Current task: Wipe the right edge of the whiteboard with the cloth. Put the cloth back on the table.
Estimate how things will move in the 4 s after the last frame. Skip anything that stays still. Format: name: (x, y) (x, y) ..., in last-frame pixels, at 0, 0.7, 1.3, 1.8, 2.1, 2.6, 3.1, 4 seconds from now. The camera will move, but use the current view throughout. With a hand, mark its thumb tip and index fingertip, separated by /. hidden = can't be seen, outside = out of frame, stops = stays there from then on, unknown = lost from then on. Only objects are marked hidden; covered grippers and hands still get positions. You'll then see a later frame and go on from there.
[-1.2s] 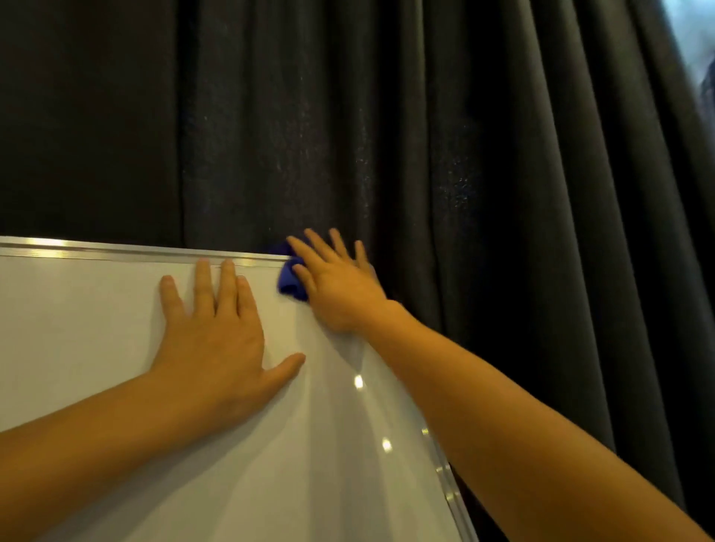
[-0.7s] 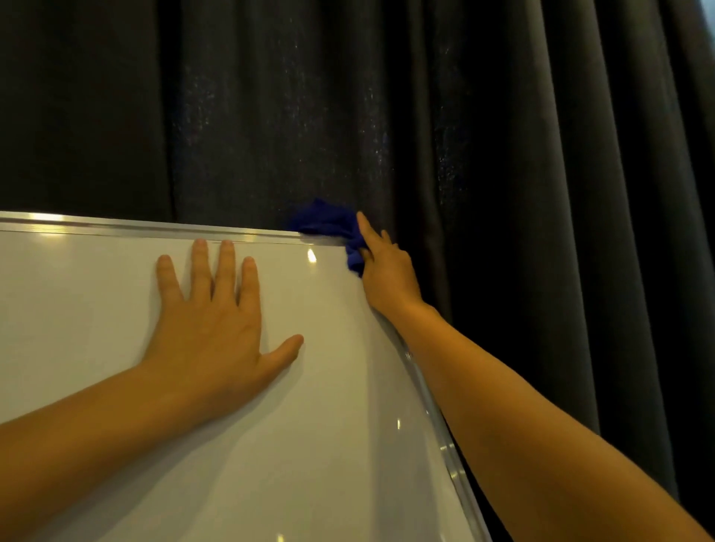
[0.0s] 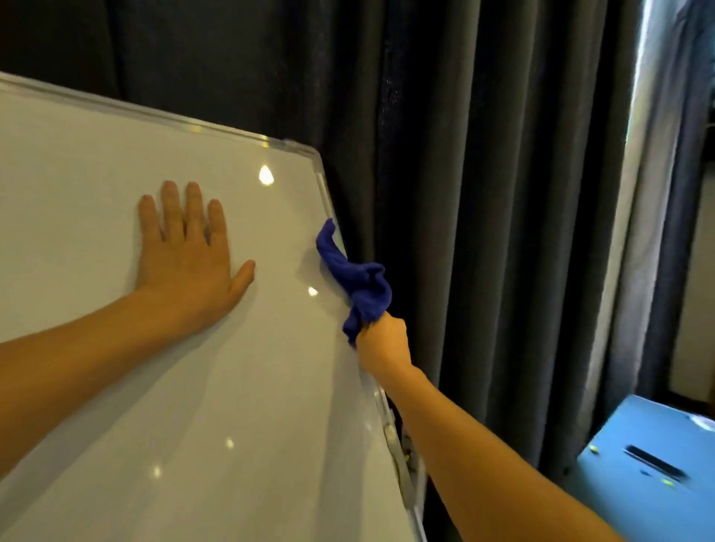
blue cloth: (360, 285) outside outside outside outside (663, 540) outside outside
left hand: (252, 258)/(209, 199) outside outside outside outside outside outside outside
right hand: (363, 333)/(359, 330) (376, 515)/(367, 482) outside outside outside/(709, 521) (683, 489)/(671, 477) (698, 496)/(689, 498) outside

